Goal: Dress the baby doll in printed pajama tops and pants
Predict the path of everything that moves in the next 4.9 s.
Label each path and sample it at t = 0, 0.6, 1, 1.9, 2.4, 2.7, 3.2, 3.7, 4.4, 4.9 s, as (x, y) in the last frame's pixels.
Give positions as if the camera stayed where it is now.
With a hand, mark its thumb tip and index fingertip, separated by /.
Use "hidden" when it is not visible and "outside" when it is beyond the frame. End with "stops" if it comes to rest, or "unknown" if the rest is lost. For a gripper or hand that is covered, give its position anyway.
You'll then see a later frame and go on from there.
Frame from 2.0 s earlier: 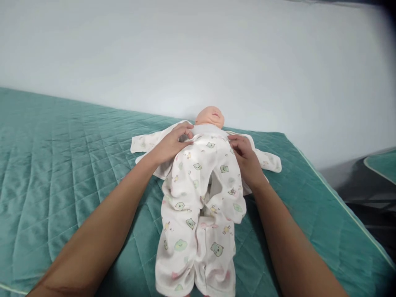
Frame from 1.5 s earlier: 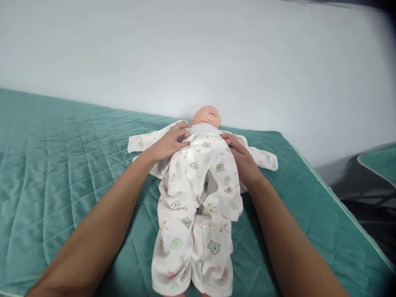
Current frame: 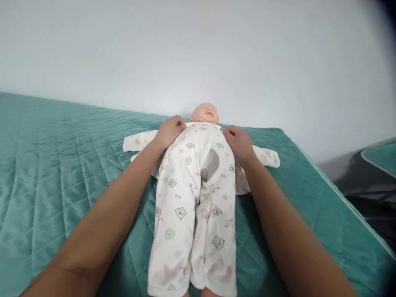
white printed pajama pants: (196, 195) (193, 196) (192, 204) (194, 254) (193, 216) (194, 210) (192, 220) (193, 221) (196, 229) (196, 233)
left hand: (184, 126)/(185, 127) (180, 131)/(187, 130) (154, 169)/(159, 165) outside outside/(153, 287) (156, 294)/(158, 264) outside/(151, 276) outside/(149, 296) outside/(150, 289) outside
right hand: (222, 128)/(225, 138) (205, 158)/(203, 158) (222, 199)/(222, 175) outside outside/(236, 289) outside/(221, 266) outside/(231, 294) outside outside outside

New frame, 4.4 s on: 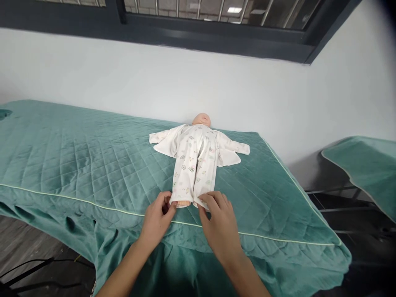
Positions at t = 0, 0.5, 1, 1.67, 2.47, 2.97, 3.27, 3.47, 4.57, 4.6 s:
left hand: (175, 201)/(173, 199) (174, 202)/(173, 207) (178, 159)/(183, 157) (193, 162)/(195, 158) (179, 170)/(186, 166) (179, 162)/(181, 166) (171, 156)/(174, 156) stops
right hand: (204, 204)/(198, 201) (209, 206)/(206, 202) (213, 165)/(209, 163) (211, 166)/(208, 163) (215, 175)/(210, 176) (231, 158)/(234, 156) (231, 158)/(236, 162) (233, 140)/(235, 143) (206, 125)/(211, 128) (206, 125)/(211, 129)

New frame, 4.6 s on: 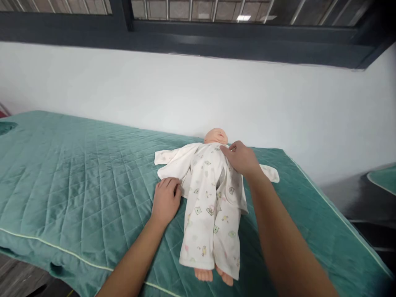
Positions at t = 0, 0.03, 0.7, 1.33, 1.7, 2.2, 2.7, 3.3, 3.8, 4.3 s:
white printed pajama top: (212, 168) (212, 168) (211, 168) (212, 169) (217, 174) (215, 178) stops
left hand: (178, 186)/(182, 184) (178, 186)/(182, 184) (178, 185)/(181, 183) (173, 161)/(172, 162) (219, 186)/(217, 186) (222, 138)/(226, 139) (218, 140)/(219, 142) (223, 145)/(223, 146) (223, 144)/(222, 148) (224, 148)/(222, 148)
right hand: (223, 148)/(230, 151) (223, 148)/(230, 152) (222, 146)/(219, 151) (228, 153)/(223, 151) (233, 153)/(227, 151) (227, 151)/(222, 147) (228, 151)/(223, 145) (226, 152)/(222, 145) (223, 154)/(223, 146) (223, 154)/(222, 146)

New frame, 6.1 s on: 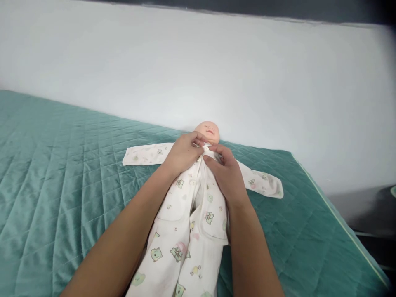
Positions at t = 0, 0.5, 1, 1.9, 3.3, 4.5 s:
left hand: (202, 150)/(209, 143) (203, 147)/(210, 147) (198, 147)/(208, 146) (193, 147)/(202, 148) (197, 162)/(201, 158) (199, 162)/(202, 164)
right hand: (206, 156)/(209, 150) (209, 155)/(210, 151) (211, 155)/(205, 153) (226, 150)/(220, 149) (207, 163)/(208, 168) (205, 168)/(206, 170)

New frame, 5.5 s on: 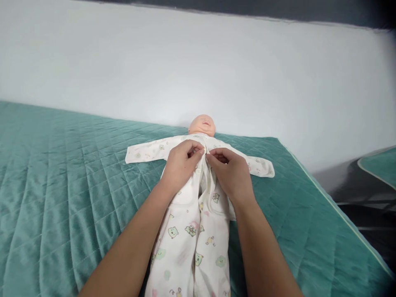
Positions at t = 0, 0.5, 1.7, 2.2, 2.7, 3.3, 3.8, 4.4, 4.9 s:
left hand: (202, 150)/(205, 151) (201, 152)/(204, 150) (203, 152)/(201, 143) (200, 151)/(203, 148) (204, 169)/(199, 170) (211, 171)/(206, 174) (207, 169)/(205, 170) (204, 168)/(203, 169) (204, 169)/(201, 169)
right hand: (208, 155)/(207, 158) (206, 154)/(204, 151) (201, 160)/(204, 150) (202, 158)/(205, 150) (214, 175)/(222, 183) (212, 168)/(217, 178) (206, 165)/(209, 175) (205, 162)/(208, 174) (203, 163)/(209, 170)

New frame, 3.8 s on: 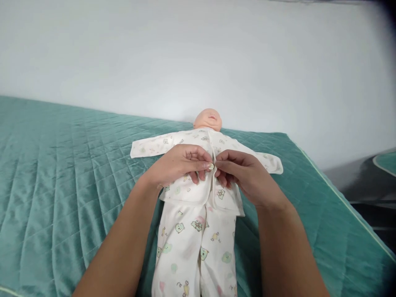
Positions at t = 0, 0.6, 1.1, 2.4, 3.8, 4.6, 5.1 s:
white printed pajama top: (206, 165) (206, 166) (205, 166) (203, 166) (202, 169) (203, 167) (198, 193)
left hand: (214, 165)/(213, 165) (212, 164)/(210, 165) (211, 164)/(208, 165) (201, 168)/(210, 159) (140, 155)/(136, 140) (132, 154)/(132, 143) (142, 273)/(149, 245)
right hand: (214, 160)/(216, 171) (212, 158)/(216, 169) (211, 158)/(216, 166) (207, 166)/(212, 163) (266, 180)/(272, 168) (265, 183)/(277, 173) outside/(211, 295)

